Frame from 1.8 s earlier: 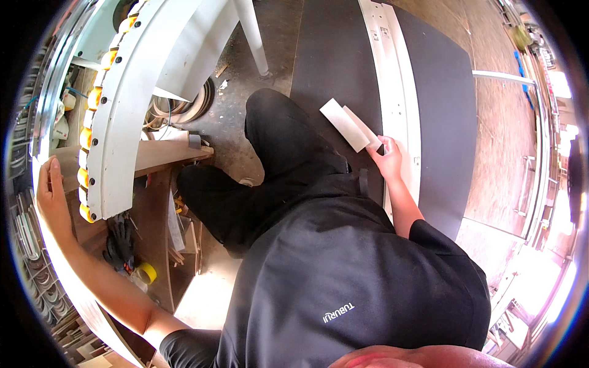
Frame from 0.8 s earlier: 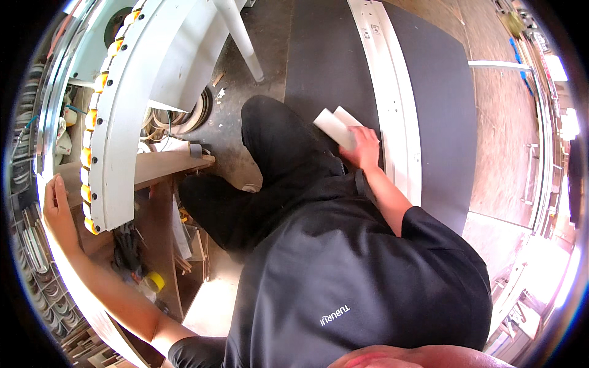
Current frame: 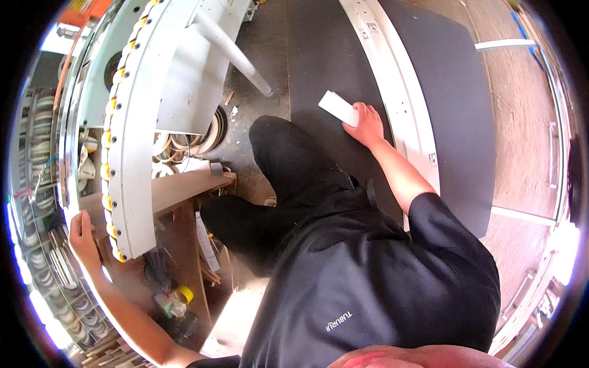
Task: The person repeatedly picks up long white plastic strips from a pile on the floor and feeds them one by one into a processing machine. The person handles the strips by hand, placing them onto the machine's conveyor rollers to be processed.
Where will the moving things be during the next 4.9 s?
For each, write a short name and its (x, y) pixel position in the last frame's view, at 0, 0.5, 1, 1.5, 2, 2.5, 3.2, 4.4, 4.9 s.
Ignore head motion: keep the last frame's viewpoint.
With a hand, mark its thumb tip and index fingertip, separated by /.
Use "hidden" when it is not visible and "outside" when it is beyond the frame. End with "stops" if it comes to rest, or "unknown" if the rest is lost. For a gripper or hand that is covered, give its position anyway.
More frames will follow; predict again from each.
left hand: (83, 214)/(85, 212) (67, 180)/(69, 193) (74, 173)/(75, 176) (75, 173)/(75, 172) (75, 239)/(73, 237) (166, 195)/(160, 200) (158, 189)/(149, 195) (239, 203)/(229, 198) (282, 197)/(282, 193)
right hand: (348, 124)/(357, 107) (342, 122)/(349, 108) (343, 111)/(353, 99) (344, 113)/(356, 104) (343, 117)/(355, 110) (344, 116)/(355, 108) (341, 114)/(353, 106) (343, 114)/(353, 107) (348, 115)/(358, 109)

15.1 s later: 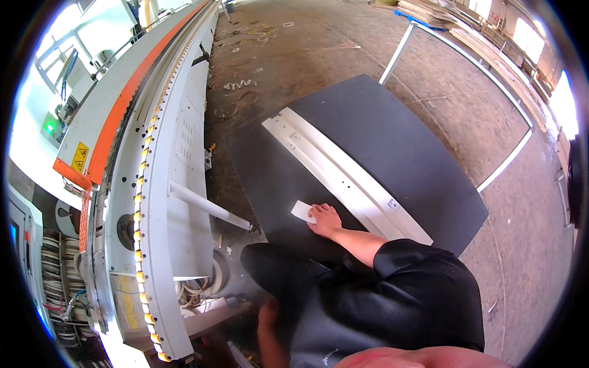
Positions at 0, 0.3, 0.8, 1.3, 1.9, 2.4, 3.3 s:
left hand: (276, 302)/(275, 300) (277, 302)/(276, 300) (278, 303)/(275, 301) (276, 295)/(275, 288) (370, 355)/(374, 319) (392, 345)/(382, 325) (279, 304)/(274, 291)

